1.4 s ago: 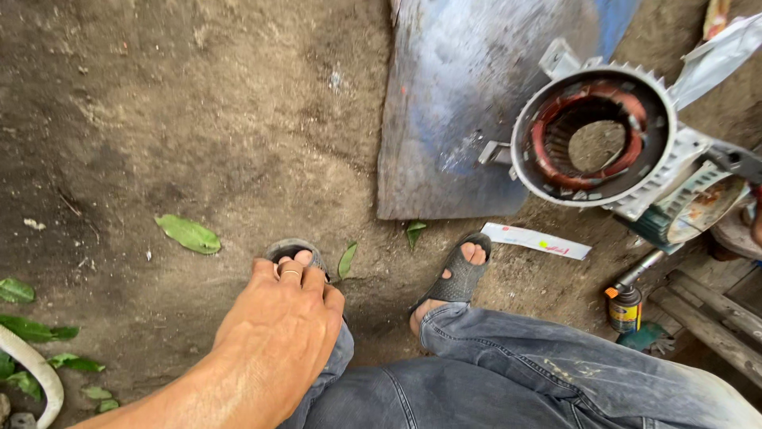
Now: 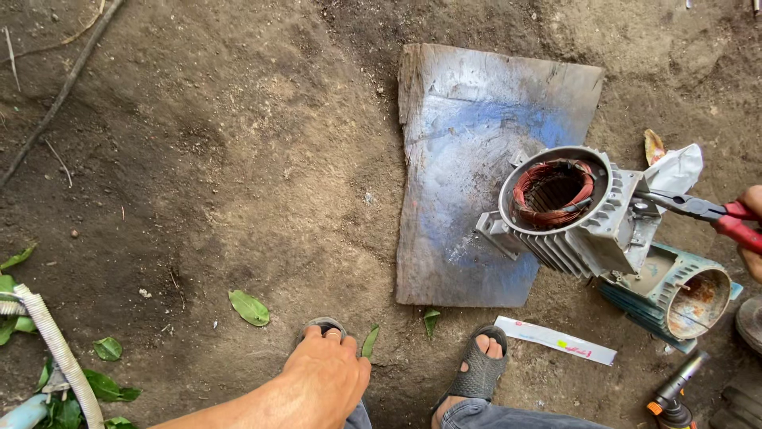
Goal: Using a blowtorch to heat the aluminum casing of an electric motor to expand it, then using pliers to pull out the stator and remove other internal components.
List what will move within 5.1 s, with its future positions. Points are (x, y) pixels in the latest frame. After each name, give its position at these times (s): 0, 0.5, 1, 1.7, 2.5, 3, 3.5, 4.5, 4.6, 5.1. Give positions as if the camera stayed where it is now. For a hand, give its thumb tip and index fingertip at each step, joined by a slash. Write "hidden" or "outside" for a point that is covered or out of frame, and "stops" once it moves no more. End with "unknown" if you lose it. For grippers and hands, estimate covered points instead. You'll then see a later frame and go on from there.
silver finned motor casing with stator: hidden hidden (565, 208) (547, 223) stops
red-handled pliers: hidden hidden (696, 176) (699, 293) (576, 332) (585, 310) (566, 314) (740, 259) outside (761, 300)
teal empty motor casing: (673, 296) (673, 296) (673, 296) (673, 296) (673, 296) (673, 296) (673, 296) (673, 296) (673, 296) (662, 283)
left hand: (346, 411)/(353, 377) (353, 404)/(361, 373) (358, 396)/(365, 372) (368, 386)/(368, 351) (317, 351)/(320, 294) (360, 345)/(362, 316) unknown

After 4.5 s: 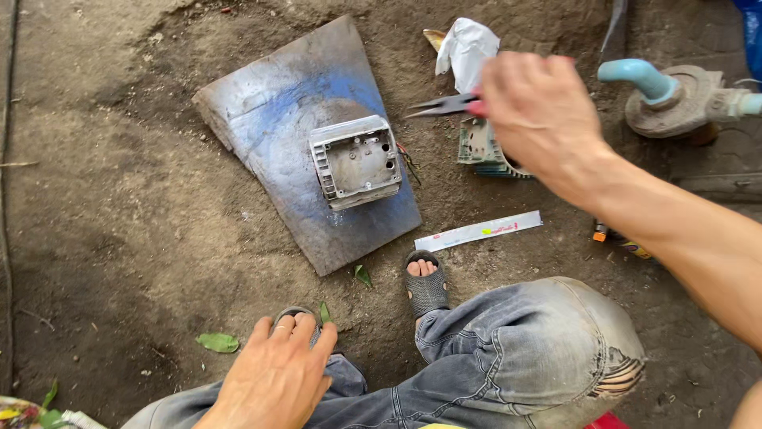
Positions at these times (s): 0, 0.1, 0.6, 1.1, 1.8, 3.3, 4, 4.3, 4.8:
silver finned motor casing with stator: (355, 162) (355, 162) (355, 162) (355, 162) (355, 162) (355, 162) (353, 162) (366, 170) (358, 52)
red-handled pliers: (467, 104) (530, 112) (571, 109) outside (371, 63) (376, 115) (365, 126) (363, 139) outside
teal empty motor casing: (491, 148) (491, 148) (518, 140) (450, 29) (309, 68) stops
left hand: (330, 390)/(326, 347) (331, 390)/(327, 349) (326, 383)/(321, 343) (345, 370)/(336, 335) (350, 369)/(348, 344) (331, 366)/(315, 337) (340, 378)/(324, 346) (346, 388)/(328, 354) (357, 380)/(338, 342)
right hand: (474, 111)/(499, 81) (538, 120)/(564, 105) (593, 94)/(600, 65) outside (395, 32)/(405, 11) (369, 130)/(375, 99) (359, 77)/(367, 98) (353, 81)/(360, 101) outside

